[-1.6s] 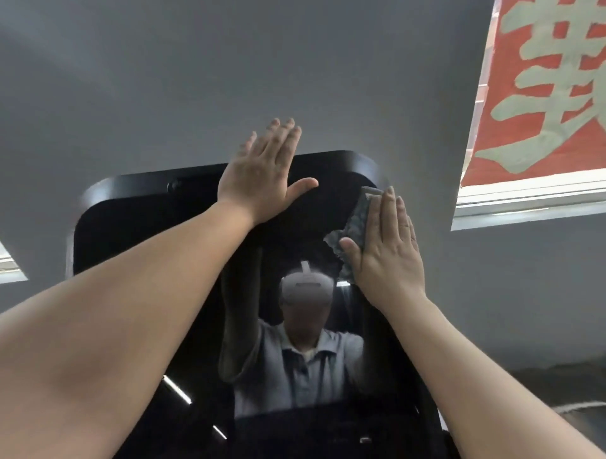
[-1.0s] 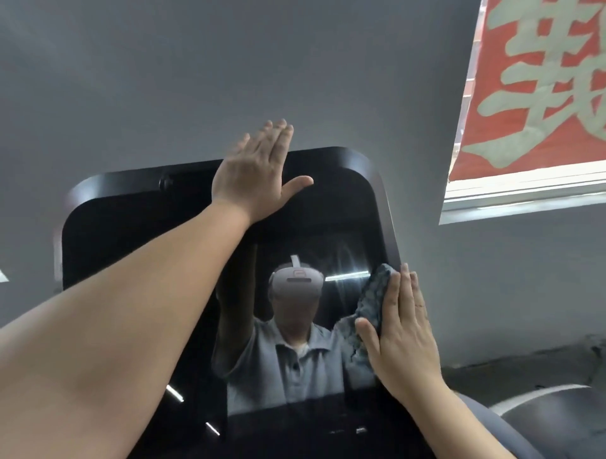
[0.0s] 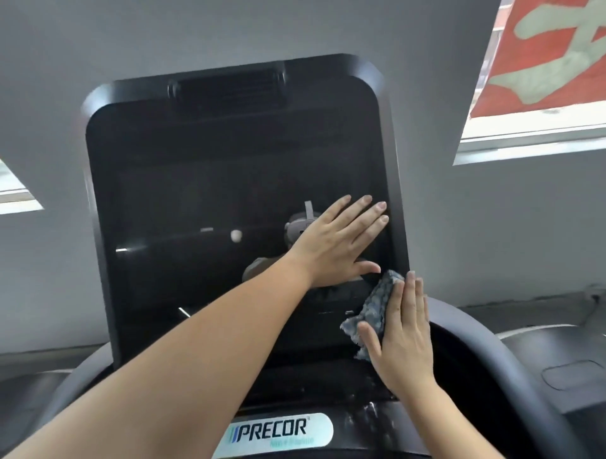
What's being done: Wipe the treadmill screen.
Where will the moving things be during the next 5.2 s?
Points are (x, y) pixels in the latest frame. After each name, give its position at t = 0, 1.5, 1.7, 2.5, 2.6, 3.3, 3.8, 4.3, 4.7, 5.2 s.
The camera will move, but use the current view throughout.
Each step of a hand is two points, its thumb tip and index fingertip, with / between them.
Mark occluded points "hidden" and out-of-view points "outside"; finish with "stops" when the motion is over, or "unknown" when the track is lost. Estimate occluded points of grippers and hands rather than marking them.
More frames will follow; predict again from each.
blue zigzag-patterned rag: (374, 312) (374, 310) (385, 352) (408, 393) (408, 393) (347, 398) (301, 408) (202, 423) (348, 405) (215, 425)
left hand: (377, 261)/(376, 210) (374, 249)/(375, 214) (373, 250)/(374, 214) (328, 292)/(325, 246) (330, 295)/(328, 248) (316, 304)/(326, 261) (281, 302)/(298, 260) stops
right hand: (361, 316)/(402, 278) (369, 309)/(396, 272) (390, 351)/(400, 315) (440, 382)/(440, 361) (435, 384)/(435, 357) (367, 424)/(340, 377) (317, 441)/(299, 388) outside/(197, 402) (365, 451)/(345, 382) outside/(224, 406)

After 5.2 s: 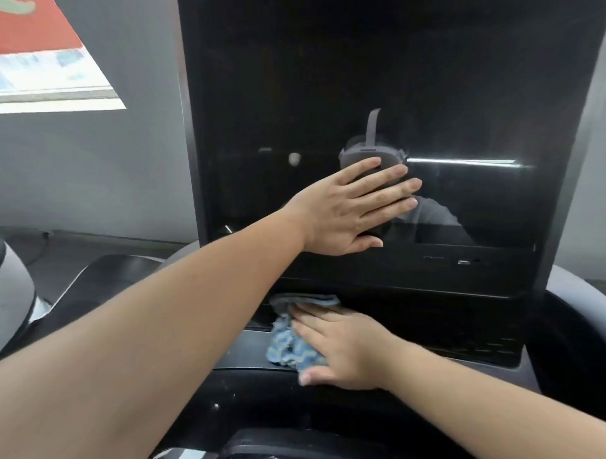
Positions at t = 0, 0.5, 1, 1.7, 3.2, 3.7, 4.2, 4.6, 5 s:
blue zigzag-patterned rag: (295, 339) (213, 352) (227, 332) (217, 343) (497, 394) (484, 394) (408, 383) (532, 433) (504, 443)
left hand: (382, 236)/(414, 191) (381, 234)/(409, 191) (262, 247)/(287, 204) (245, 243)/(267, 200) (316, 400)/(330, 348) (320, 398)/(335, 348) (320, 399)/(335, 345) stops
right hand: (297, 371)/(300, 323) (202, 375)/(214, 320) (216, 371)/(237, 323) (188, 390)/(224, 339) (498, 444)/(486, 367) (498, 450)/(471, 371) (415, 422)/(399, 354) outside/(532, 429) (497, 439)/(483, 379)

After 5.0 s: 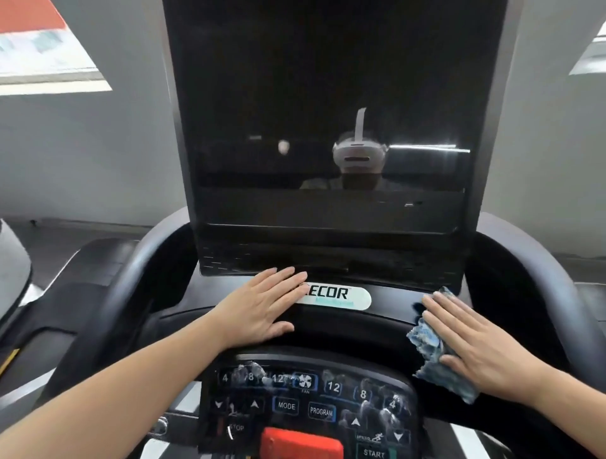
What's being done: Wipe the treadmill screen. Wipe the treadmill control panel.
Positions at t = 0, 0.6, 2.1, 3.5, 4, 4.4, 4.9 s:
blue zigzag-patterned rag: (438, 348) (312, 318) (148, 343) (241, 318) (234, 310) (256, 309) (245, 309)
left hand: (294, 323)/(303, 281) (292, 323)/(294, 275) (102, 325)/(100, 311) (126, 324)/(109, 305) (188, 321)/(183, 287) (265, 306)/(269, 281) (237, 286)/(235, 277)
right hand: (434, 348)/(427, 304) (317, 334)/(303, 289) (129, 344)/(133, 305) (244, 331)/(237, 285) (249, 320)/(258, 279) (362, 340)/(384, 304) (282, 317)/(295, 288)

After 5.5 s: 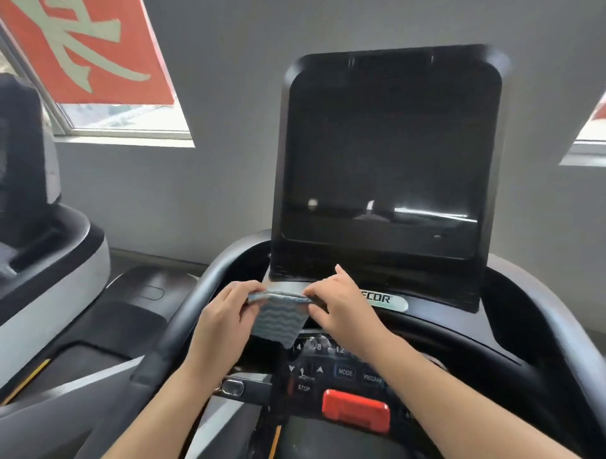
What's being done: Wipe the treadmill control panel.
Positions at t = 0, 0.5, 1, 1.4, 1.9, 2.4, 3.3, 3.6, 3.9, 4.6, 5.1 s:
blue zigzag-patterned rag: (279, 315) (302, 354) (311, 362) (326, 353) (351, 362) (424, 386) (306, 360) (361, 365) (439, 397) (422, 387) (412, 387)
left hand: (253, 307)/(259, 290) (294, 331)/(284, 315) (322, 365)/(322, 322) (360, 366)/(365, 332) (355, 378)/(369, 342) (433, 409)/(454, 370) (303, 375)/(321, 342) (356, 379)/(376, 353) (436, 417)/(465, 397) (336, 332)/(325, 309) (335, 321)/(329, 299)
right hand: (309, 305)/(306, 295) (328, 334)/(334, 325) (399, 363)/(406, 323) (401, 355)/(411, 320) (407, 350)/(418, 316) (475, 329)/(460, 312) (426, 341)/(428, 319) (449, 340)/(449, 318) (474, 358)/(475, 331) (407, 379)/(436, 356) (404, 379)/(424, 352)

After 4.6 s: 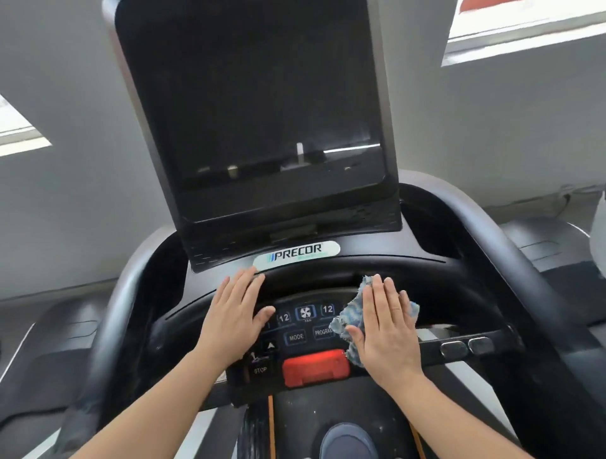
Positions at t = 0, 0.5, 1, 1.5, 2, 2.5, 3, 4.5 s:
blue zigzag-patterned rag: (367, 320) (359, 324) (373, 343) (358, 311) (363, 329) (363, 322) (251, 351) (247, 378)
left hand: (272, 303)/(257, 283) (265, 294)/(258, 271) (267, 294)/(257, 272) (265, 294)/(254, 270) (318, 343)/(302, 293) (388, 345)/(380, 293) (249, 345)/(239, 317) (279, 377)/(266, 338)
right hand: (353, 319)/(373, 286) (350, 320)/(361, 287) (356, 354)/(376, 322) (347, 312)/(366, 278) (349, 335)/(363, 301) (413, 325)/(418, 298) (389, 318)/(387, 291) (349, 301)/(353, 271)

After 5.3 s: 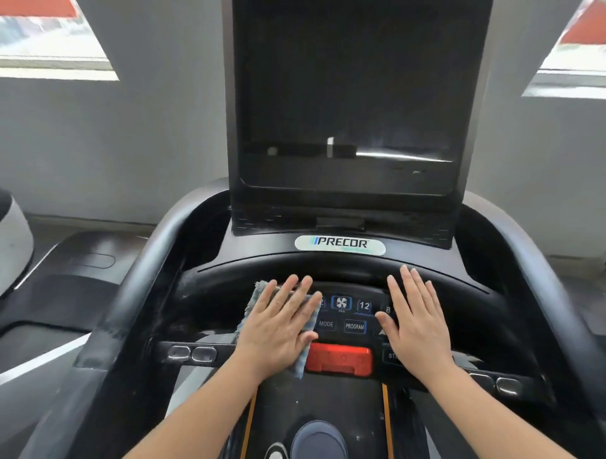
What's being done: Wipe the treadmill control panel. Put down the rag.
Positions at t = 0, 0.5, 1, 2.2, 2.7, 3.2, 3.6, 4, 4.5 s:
blue zigzag-patterned rag: (279, 326) (273, 339) (277, 338) (300, 293) (393, 294) (358, 413) outside outside outside
left hand: (312, 326)/(310, 289) (305, 351)/(300, 310) (269, 314)/(260, 276) (265, 257)/(267, 264) (346, 249)/(336, 247) (312, 387)/(301, 380) (207, 453)/(204, 442) outside outside
right hand: (381, 307)/(395, 278) (363, 312)/(374, 280) (307, 323)/(311, 308) (340, 280)/(336, 298) (455, 261)/(444, 251) (405, 378)/(397, 369) (299, 450)/(297, 431) outside outside

